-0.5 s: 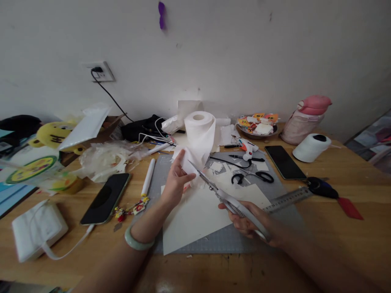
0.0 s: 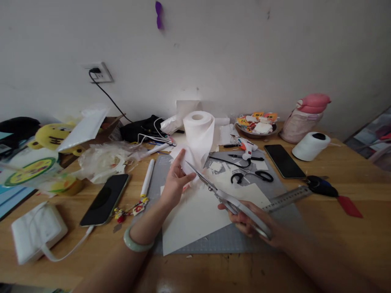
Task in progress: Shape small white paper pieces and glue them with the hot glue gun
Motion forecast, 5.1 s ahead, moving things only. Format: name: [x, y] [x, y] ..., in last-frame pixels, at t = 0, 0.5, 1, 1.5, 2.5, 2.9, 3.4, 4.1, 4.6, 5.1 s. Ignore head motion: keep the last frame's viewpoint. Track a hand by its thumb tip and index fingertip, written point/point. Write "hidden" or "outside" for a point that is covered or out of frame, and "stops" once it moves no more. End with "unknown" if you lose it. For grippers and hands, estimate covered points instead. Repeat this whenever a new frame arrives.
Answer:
left hand: [198, 173]/[184, 149] [197, 172]/[185, 149] [197, 173]/[187, 150] [199, 174]/[187, 150] [202, 178]/[188, 150] [195, 171]/[186, 150] [197, 173]/[188, 150] [199, 175]/[189, 150] [201, 177]/[188, 150] [203, 180]/[177, 151]
right hand: [234, 211]/[220, 209] [228, 225]/[219, 212] [229, 213]/[219, 211] [229, 211]/[219, 211] [228, 225]/[219, 213] [229, 219]/[219, 210] [227, 227]/[218, 211] [228, 223]/[219, 211] [229, 229]/[220, 212] [230, 223]/[219, 211]

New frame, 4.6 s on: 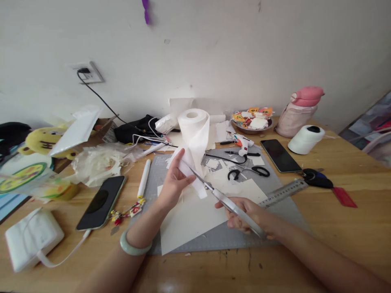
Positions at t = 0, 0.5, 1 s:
left hand: [196, 175]/[183, 149] [198, 178]/[172, 151] [201, 181]/[178, 152]
right hand: [226, 226]/[216, 209] [226, 220]/[216, 209] [230, 207]/[218, 210]

